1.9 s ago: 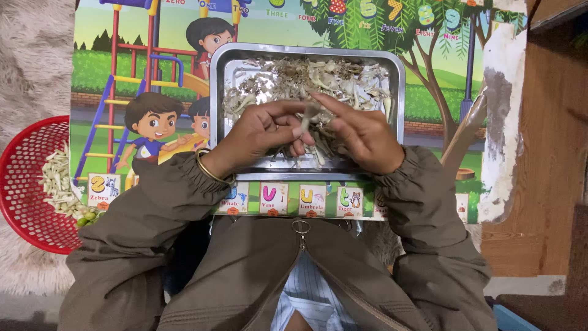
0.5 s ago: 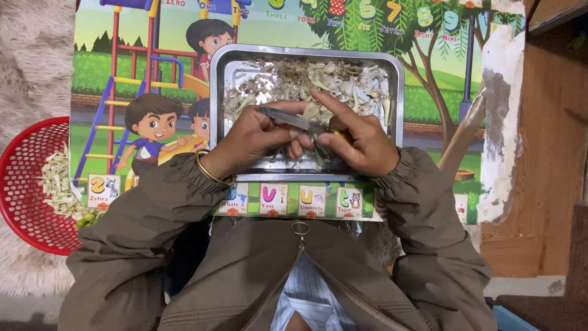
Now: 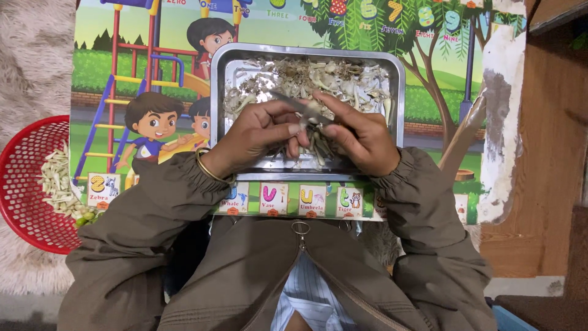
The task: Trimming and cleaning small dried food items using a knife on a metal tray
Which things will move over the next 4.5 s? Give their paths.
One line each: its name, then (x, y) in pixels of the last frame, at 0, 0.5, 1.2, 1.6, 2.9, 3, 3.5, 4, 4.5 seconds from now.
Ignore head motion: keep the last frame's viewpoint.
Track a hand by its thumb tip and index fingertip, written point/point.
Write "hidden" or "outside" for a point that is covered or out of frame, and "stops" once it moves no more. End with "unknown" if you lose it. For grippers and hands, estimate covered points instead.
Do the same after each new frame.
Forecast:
knife with yellow handle: (318, 117) (320, 119) (318, 121) (322, 116) (361, 89) (341, 99) (310, 108) (311, 135) (326, 111)
right hand: (331, 130)/(320, 96) (334, 127)/(321, 98) (328, 130)/(318, 93) (335, 131)/(320, 101) (360, 95)/(355, 66) (351, 118)/(339, 88) (329, 123)/(314, 96) (324, 143)/(317, 94) (342, 125)/(327, 92)

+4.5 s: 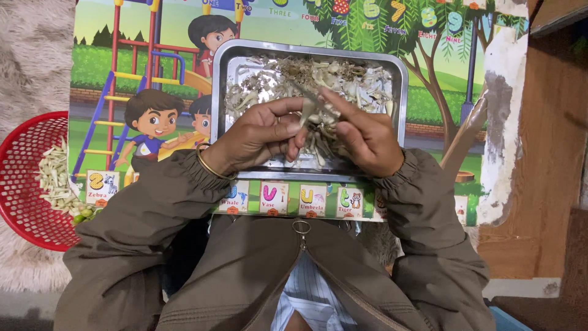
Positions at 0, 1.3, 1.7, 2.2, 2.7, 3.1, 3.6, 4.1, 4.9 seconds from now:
knife with yellow handle: (328, 111) (316, 118) (326, 119) (323, 123) (325, 107) (316, 123) (324, 116) (303, 122) (303, 119)
small pale garlic clove with stem: (308, 109) (305, 121) (304, 121) (305, 121) (307, 120) (305, 123) (302, 117) (300, 124) (299, 122)
left hand: (294, 130)/(313, 106) (305, 130)/(318, 120) (305, 136)/(319, 116) (304, 134)/(318, 119) (304, 128)/(315, 123) (299, 123)/(304, 120) (301, 122)/(307, 120) (298, 126)/(299, 120) (302, 126)/(302, 121)
right hand: (343, 125)/(329, 92) (333, 129)/(313, 104) (342, 136)/(326, 103) (339, 137)/(321, 106) (342, 119)/(316, 103) (329, 137)/(318, 105) (335, 124)/(317, 105) (320, 134)/(309, 108) (320, 132)/(307, 104)

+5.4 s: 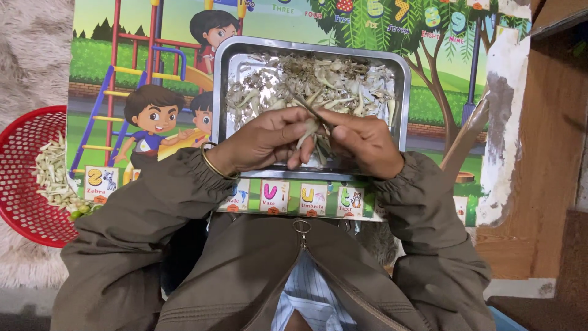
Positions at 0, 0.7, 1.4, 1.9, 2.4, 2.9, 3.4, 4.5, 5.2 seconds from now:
knife with yellow handle: (323, 122) (317, 127) (318, 129) (330, 111) (314, 127) (327, 113) (317, 124) stops
left hand: (303, 123)/(317, 131) (305, 129)/(314, 124) (308, 137)/(312, 124) (306, 129)/(310, 118) (310, 136)/(308, 127) (306, 131)/(308, 122) (309, 134)/(308, 124) (311, 135)/(309, 124) (307, 130)/(306, 120)
right hand: (337, 130)/(318, 110) (333, 138)/(315, 108) (337, 139)/(319, 112) (344, 123)/(317, 102) (331, 137)/(315, 113) (345, 116)/(307, 126) (334, 133)/(317, 110) stops

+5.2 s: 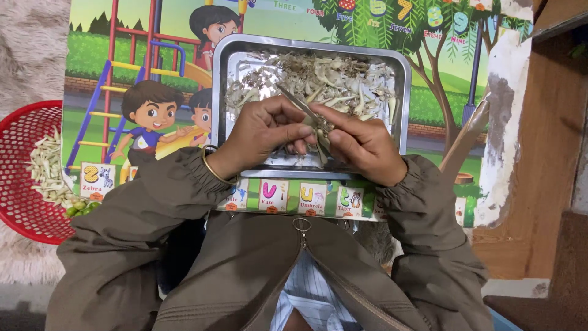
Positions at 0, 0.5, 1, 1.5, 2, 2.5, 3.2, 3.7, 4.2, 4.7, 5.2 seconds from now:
knife with yellow handle: (318, 120) (332, 121) (318, 118) (341, 99) (333, 105) (333, 100) (321, 110) (319, 121) (333, 111) (317, 120) (334, 117)
small pale garlic clove with stem: (311, 131) (315, 133) (315, 127) (317, 112) (316, 107) (322, 109) (313, 114) (312, 122) (316, 123) (313, 126) (313, 121)
left hand: (309, 130)/(308, 119) (309, 140)/(314, 131) (312, 132)/(314, 126) (302, 115)/(318, 108) (301, 111)/(319, 100) (308, 127)/(319, 100) (306, 120)/(317, 105) (307, 129)/(312, 116) (311, 133)/(316, 123) (310, 134)/(315, 124) (308, 129)/(316, 119)
right hand: (334, 135)/(318, 110) (350, 122)/(322, 137) (337, 128)/(322, 109) (356, 96)/(333, 121) (347, 114)/(328, 92) (345, 109)/(328, 92) (334, 120)/(321, 102) (334, 132)/(318, 103) (350, 111)/(317, 124) (334, 133)/(317, 110) (349, 126)/(318, 111)

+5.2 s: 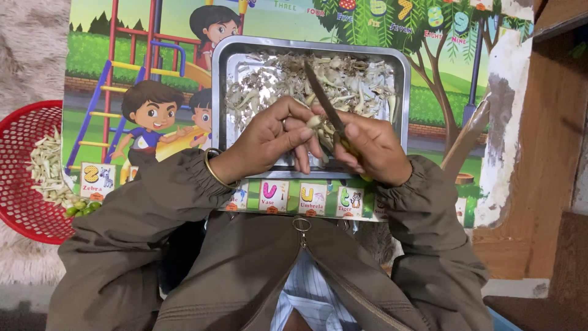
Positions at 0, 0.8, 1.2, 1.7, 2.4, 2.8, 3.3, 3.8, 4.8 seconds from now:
knife with yellow handle: (334, 119) (329, 116) (325, 116) (310, 119) (321, 117) (311, 117) (312, 116) (321, 117) (333, 120)
left hand: (308, 130)/(316, 120) (313, 136)/(318, 126) (310, 127)/(317, 121) (307, 131)/(306, 138) (308, 128)/(317, 124) (304, 125)/(303, 141) (304, 126)/(310, 129) (306, 125)/(316, 122) (307, 128)/(318, 113)
right hand: (349, 127)/(318, 112) (343, 124)/(312, 113) (336, 119)/(310, 105) (329, 131)/(314, 109) (338, 126)/(316, 108) (327, 132)/(316, 107) (331, 131)/(316, 106) (337, 128)/(313, 105) (339, 129)/(330, 100)

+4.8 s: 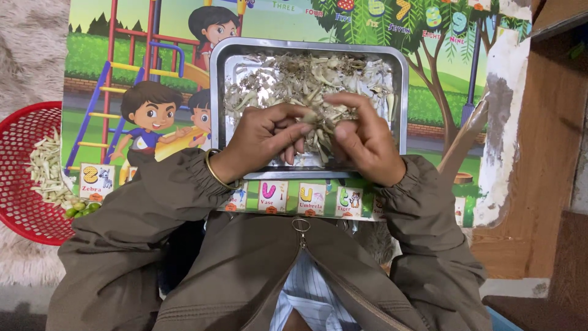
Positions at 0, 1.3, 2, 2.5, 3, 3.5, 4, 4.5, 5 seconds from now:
knife with yellow handle: (331, 121) (315, 127) (308, 134) (320, 127) (308, 129) (316, 131) (318, 123) (314, 128) (332, 117)
small pale garlic clove with stem: (310, 119) (315, 137) (306, 127) (306, 133) (306, 133) (305, 131) (307, 131) stops
left hand: (305, 129)/(316, 114) (312, 147)/(319, 136) (311, 133)/(303, 120) (312, 134)/(302, 129) (314, 132)/(302, 127) (312, 135)/(301, 125) (312, 136)/(303, 127) (304, 137)/(299, 127) (310, 135)/(319, 128)
right hand: (337, 130)/(327, 101) (336, 135)/(318, 120) (328, 144)/(312, 116) (337, 137)/(314, 120) (328, 140)/(311, 121) (332, 142)/(310, 122) (336, 133)/(314, 117) (331, 141)/(312, 118) (348, 125)/(323, 110)

